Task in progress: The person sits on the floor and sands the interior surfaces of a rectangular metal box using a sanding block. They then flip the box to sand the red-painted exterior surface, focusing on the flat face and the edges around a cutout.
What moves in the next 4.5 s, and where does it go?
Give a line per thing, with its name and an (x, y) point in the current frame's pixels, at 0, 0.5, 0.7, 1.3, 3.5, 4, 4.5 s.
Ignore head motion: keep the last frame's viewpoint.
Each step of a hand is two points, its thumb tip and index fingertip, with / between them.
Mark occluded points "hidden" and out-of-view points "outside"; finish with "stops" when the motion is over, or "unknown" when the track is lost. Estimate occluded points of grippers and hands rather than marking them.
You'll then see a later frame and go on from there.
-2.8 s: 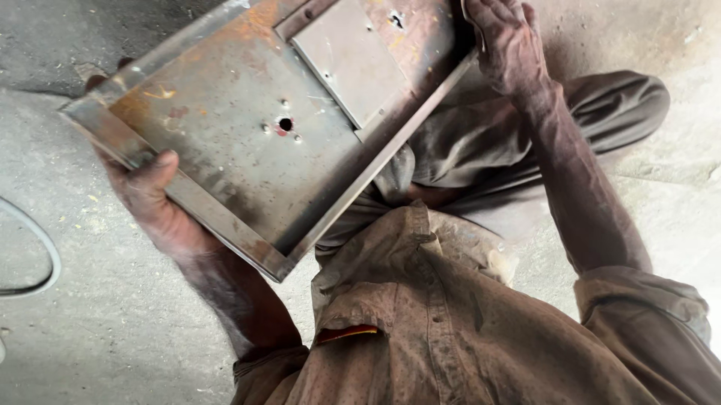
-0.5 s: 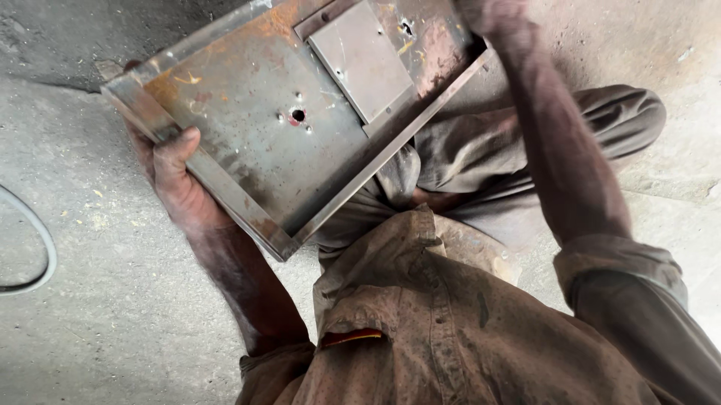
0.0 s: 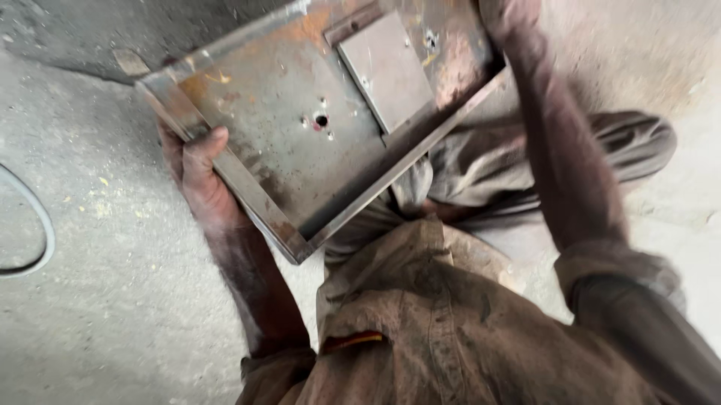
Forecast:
rusty rectangular metal box: (336, 96) (335, 97) (341, 91) (358, 78) (347, 96) (356, 94) (349, 94)
sandpaper sanding block: hidden (436, 3) (406, 7) (268, 70) outside (340, 30) (426, 3)
left hand: (218, 135)/(172, 85) (216, 115)/(191, 79) (218, 103)/(186, 66) (203, 97)/(210, 52) (175, 124)/(197, 77) (192, 114)/(197, 92) (217, 109)/(193, 75)

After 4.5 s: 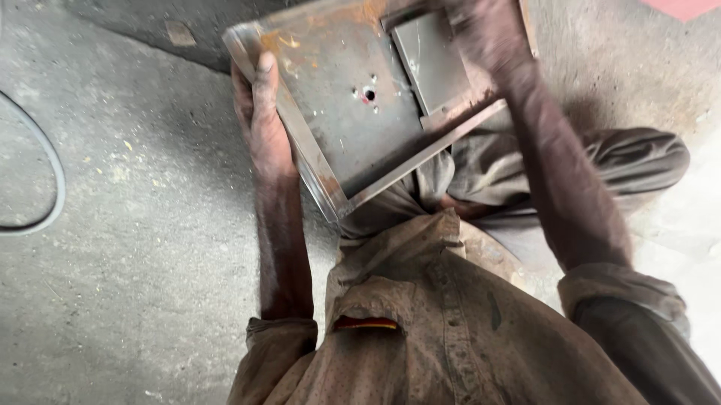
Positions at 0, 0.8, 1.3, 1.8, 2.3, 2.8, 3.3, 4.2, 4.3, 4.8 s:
rusty rectangular metal box: (385, 81) (503, 151) (492, 141) (459, 130) (481, 139) (511, 123) (528, 128) (495, 140) (488, 136) (476, 131)
sandpaper sanding block: (456, 17) (480, 141) (506, 138) (505, 133) (500, 144) (488, 186) (450, 192) (551, 60) (574, 44) (550, 71)
left hand: (265, 71)/(237, 47) (437, 210)/(422, 153) (423, 190)/(393, 116) (403, 179)/(369, 90) (440, 170)/(411, 81) (457, 165)/(440, 72) (451, 169)/(450, 68) (395, 199)/(396, 119) (390, 204)/(386, 122) (368, 213)/(344, 132)
right hand: (462, 19)/(446, 6) (477, 161)/(461, 134) (470, 142)/(470, 118) (466, 184)/(476, 149) (498, 155)/(486, 118) (463, 213)/(453, 182) (471, 193)/(429, 161) (596, 59)/(568, 27) (609, 47)/(592, 21) (571, 74)/(572, 53)

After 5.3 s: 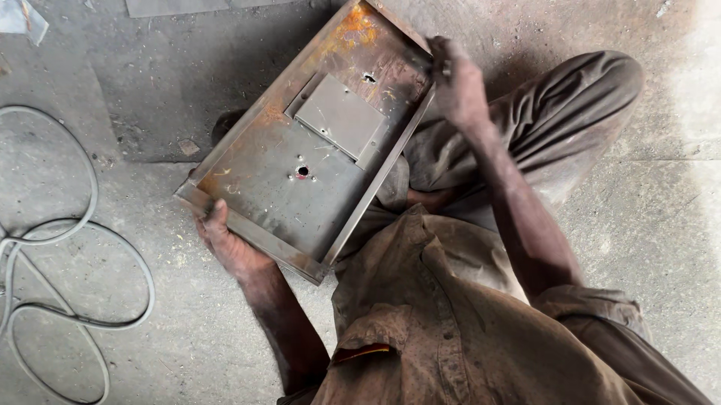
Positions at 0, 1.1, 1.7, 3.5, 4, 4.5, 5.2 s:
sandpaper sanding block: (439, 58) (377, 35) (386, 45) (382, 62) (383, 61) (391, 68) (406, 80)
left hand: (225, 209)/(204, 180) (214, 188)/(197, 167) (207, 189)/(197, 163) (203, 188)/(193, 160) stops
right hand: (436, 59)/(430, 35) (356, 43)/(373, 16) (374, 54)/(388, 34) (370, 63)/(366, 58) (374, 66)/(376, 69) unknown

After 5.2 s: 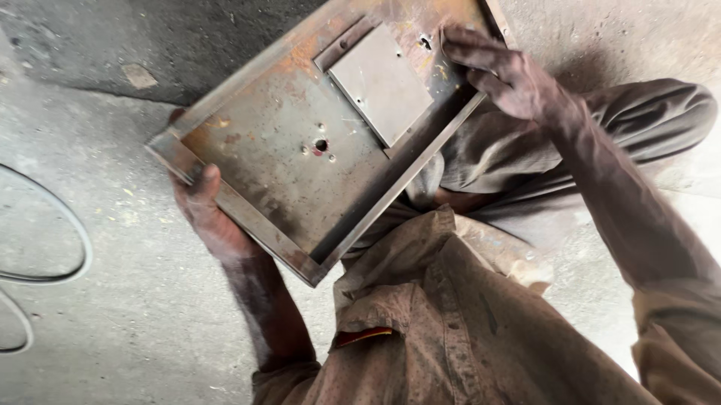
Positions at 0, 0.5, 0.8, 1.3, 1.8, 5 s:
rusty rectangular metal box: (340, 115) (339, 113) (337, 111) (346, 107) (358, 95) (356, 111)
sandpaper sanding block: (456, 51) (475, 66) (430, 44) (463, 65) (342, 106) (456, 22)
left hand: (213, 167)/(175, 111) (208, 161)/(183, 112) (208, 160)/(178, 112) (222, 144)/(176, 113) (240, 129)/(197, 89) (230, 160)/(191, 109)
right hand: (476, 54)/(464, 55) (487, 76)/(464, 65) (461, 73)/(442, 62) (482, 92)/(465, 45) (379, 136)/(360, 119) (449, 28)/(451, 9)

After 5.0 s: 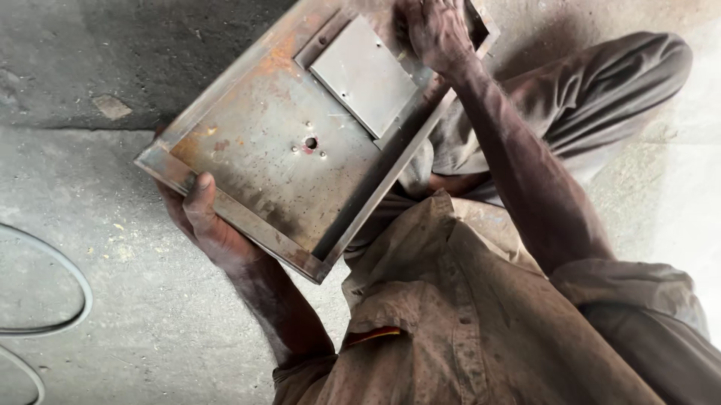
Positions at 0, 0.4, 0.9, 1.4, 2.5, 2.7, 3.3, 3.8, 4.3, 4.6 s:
rusty rectangular metal box: (329, 110) (328, 107) (325, 108) (321, 101) (303, 98) (299, 92) (339, 100) (395, 131) (393, 131) (381, 122)
sandpaper sanding block: (415, 11) (409, 26) (443, 26) (454, 30) (460, 49) (470, 41) (456, 41) (447, 87) (463, 35) (486, 38)
left hand: (208, 177)/(161, 134) (207, 178)/(156, 136) (214, 183)/(136, 137) (193, 169)/(109, 116) (200, 174)/(85, 110) (184, 173)/(60, 109) (238, 196)/(115, 111) (299, 264)/(205, 212) (298, 256)/(203, 199) (285, 245)/(188, 180)
right hand: (408, 18)/outside (404, 26)/(413, 17) (448, 31)/(440, 22) (461, 40)/(436, 26) (453, 87)/(439, 67) (465, 62)/(445, 49) (467, 80)/(448, 43) (445, 74)/(442, 37) (472, 72)/(476, 29) (480, 62)/(492, 10)

